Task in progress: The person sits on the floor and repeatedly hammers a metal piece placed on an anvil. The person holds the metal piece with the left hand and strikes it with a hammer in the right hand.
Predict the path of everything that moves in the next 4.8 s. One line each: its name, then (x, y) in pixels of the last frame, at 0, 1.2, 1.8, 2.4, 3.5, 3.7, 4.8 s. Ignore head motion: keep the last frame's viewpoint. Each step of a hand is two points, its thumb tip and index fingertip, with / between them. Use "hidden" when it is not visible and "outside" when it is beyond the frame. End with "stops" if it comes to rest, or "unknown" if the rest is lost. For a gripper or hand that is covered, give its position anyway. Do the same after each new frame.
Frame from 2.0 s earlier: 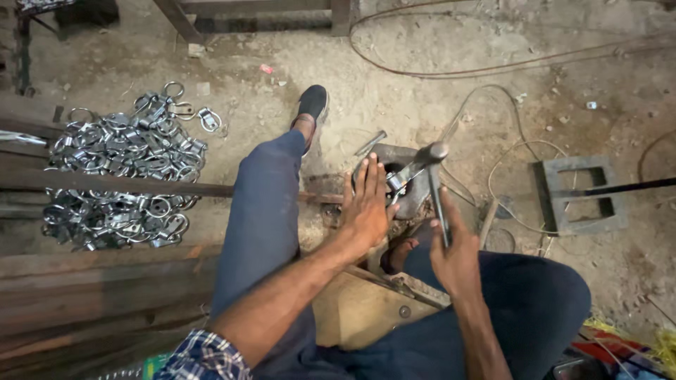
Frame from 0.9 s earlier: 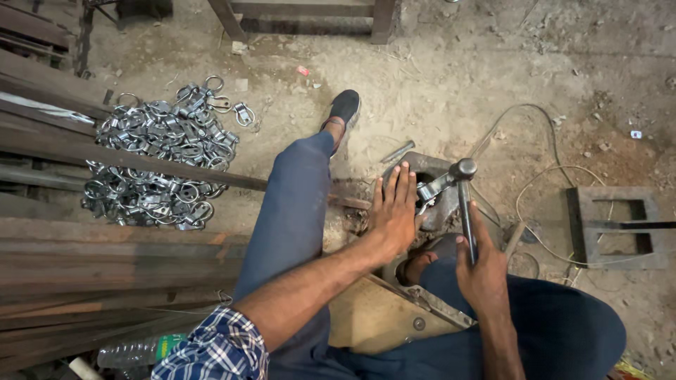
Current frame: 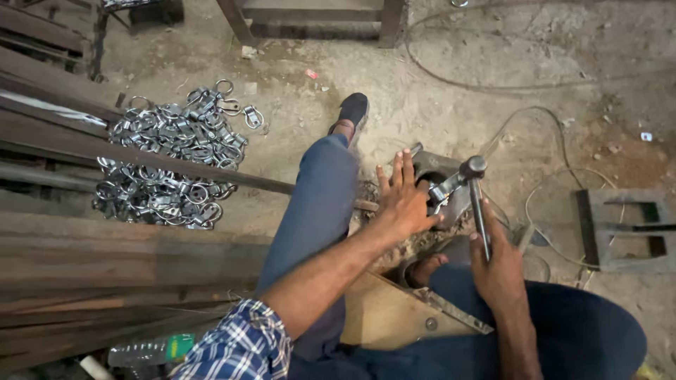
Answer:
steel hammer: (476, 198) (537, 164) (551, 167) (472, 230) (471, 242) (466, 237) (465, 238)
left hand: (438, 220)/(421, 184) (433, 212)/(419, 180) (433, 212)/(418, 179) (433, 220)/(423, 178) (427, 214)/(423, 186) (415, 219)/(422, 189) (410, 219)/(422, 187)
right hand: (475, 237)/(486, 202) (521, 218)/(547, 180) (519, 220)/(557, 186) (462, 258)/(487, 234) (453, 255)/(461, 257) (448, 253)/(455, 241) (447, 255)/(447, 244)

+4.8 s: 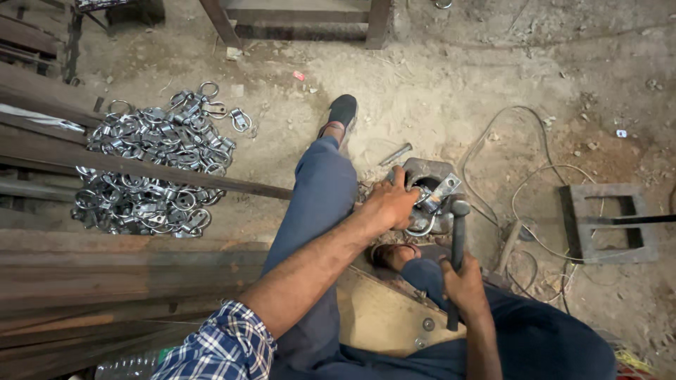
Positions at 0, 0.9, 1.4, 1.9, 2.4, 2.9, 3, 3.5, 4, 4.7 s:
steel hammer: (457, 242) (457, 240) (458, 239) (455, 239) (455, 239) (456, 238) (457, 239) (457, 236) (454, 229) (455, 197)
metal strap with ring: (432, 202) (432, 201) (434, 200) (438, 193) (439, 193) (429, 189) (426, 189) (430, 187) (423, 191) (420, 198)
left hand: (403, 224)/(414, 192) (411, 225)/(413, 192) (411, 224)/(416, 189) (432, 228)/(429, 192) (424, 237)/(426, 195) (422, 198)/(423, 185) (410, 202)/(414, 194) (424, 218)/(426, 203) (418, 226)/(405, 178) (415, 229)/(405, 180)
right hand: (441, 259)/(440, 248) (440, 259)/(441, 257) (441, 258)/(440, 253) (437, 257)/(438, 250) (436, 256)/(436, 245) (441, 258)/(441, 249) (442, 259)/(443, 246) (441, 253)/(447, 249) (443, 245)/(462, 234) (455, 215)/(461, 224)

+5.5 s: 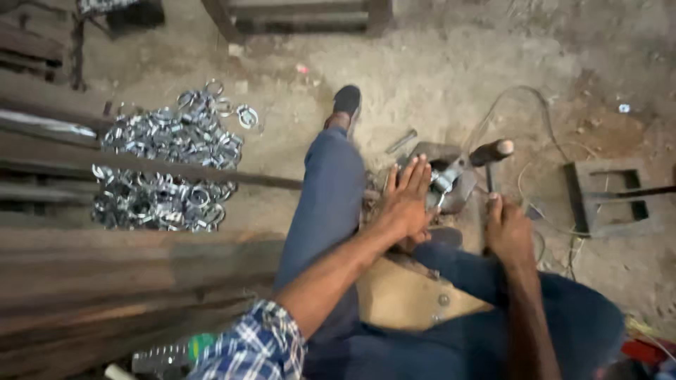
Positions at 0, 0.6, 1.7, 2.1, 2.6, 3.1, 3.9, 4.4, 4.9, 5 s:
steel hammer: (491, 182) (476, 211) (474, 211) (473, 212) (473, 211) (503, 187) (494, 155) (515, 175) (508, 206) (528, 206)
right hand: (493, 196)/(488, 206) (472, 224)/(463, 240) (468, 223)/(458, 238) (466, 223)/(459, 237) (467, 224)/(458, 232) (498, 205)/(512, 175) (492, 181)/(503, 149) (514, 185)/(524, 160) (515, 208)/(509, 192) (530, 204)/(519, 210)

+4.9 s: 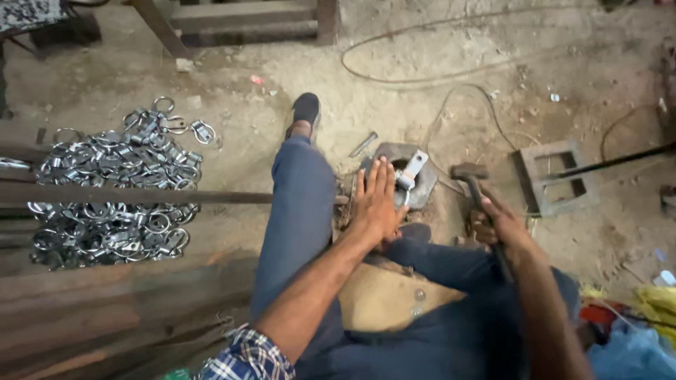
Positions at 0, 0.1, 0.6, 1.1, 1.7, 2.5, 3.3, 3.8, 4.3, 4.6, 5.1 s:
steel hammer: (477, 201) (495, 198) (450, 164) (447, 190) (428, 199) (428, 200) (429, 199) (429, 199) (429, 199) (428, 199) (442, 192)
left hand: (406, 209)/(387, 164) (409, 208)/(391, 163) (413, 207)/(393, 164) (413, 212)/(396, 166) (423, 203)/(394, 157) (406, 211)/(399, 165) (406, 210)/(400, 165) (404, 211)/(400, 165) (405, 210)/(400, 165) (404, 210)/(399, 165) (400, 226)/(394, 173)
right hand: (484, 201)/(477, 187) (497, 196)/(487, 202) (450, 197)/(457, 160) (443, 209)/(453, 177) (429, 223)/(431, 193) (425, 214)/(431, 187) (427, 214)/(431, 186) (426, 212)/(431, 184) (426, 211)/(431, 184) (426, 211)/(430, 184) (439, 208)/(449, 181)

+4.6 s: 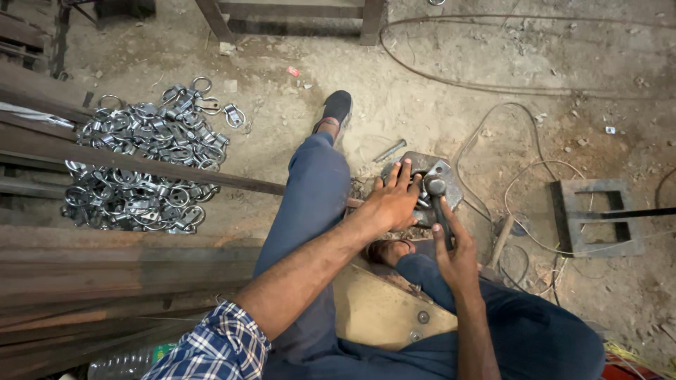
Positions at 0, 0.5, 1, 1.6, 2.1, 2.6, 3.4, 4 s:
steel hammer: (439, 213) (454, 207) (467, 201) (458, 189) (452, 193) (492, 189) (525, 180) (475, 207)
left hand: (414, 221)/(416, 175) (407, 237)/(409, 181) (408, 242)/(415, 204) (416, 250)/(419, 207) (429, 222)/(410, 175) (423, 224)/(415, 177) stops
right hand: (435, 225)/(444, 198) (449, 224)/(462, 197) (462, 220)/(476, 193) (453, 203)/(466, 174) (444, 211)/(459, 182) (479, 206)/(504, 179) (502, 200)/(541, 175) (467, 222)/(485, 194)

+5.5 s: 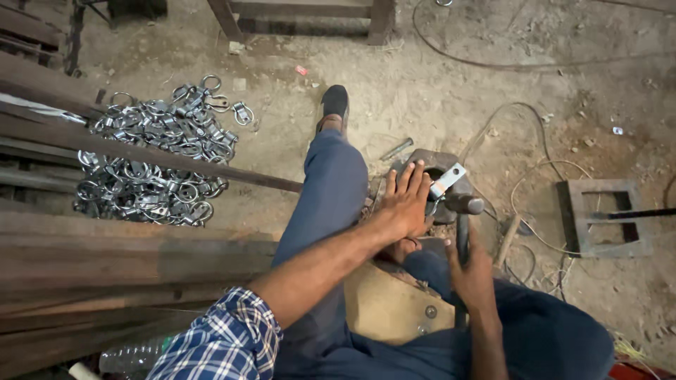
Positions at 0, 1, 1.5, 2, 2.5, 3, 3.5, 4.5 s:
steel hammer: (463, 234) (463, 233) (492, 202) (483, 204) (476, 200) (493, 199) (473, 196) (466, 199)
right hand: (447, 244)/(468, 226) (447, 239)/(467, 220) (481, 221)/(500, 192) (475, 220)/(490, 194) (469, 219)/(483, 190) (483, 214)/(503, 189) (467, 219)/(477, 189) (456, 214)/(473, 186)

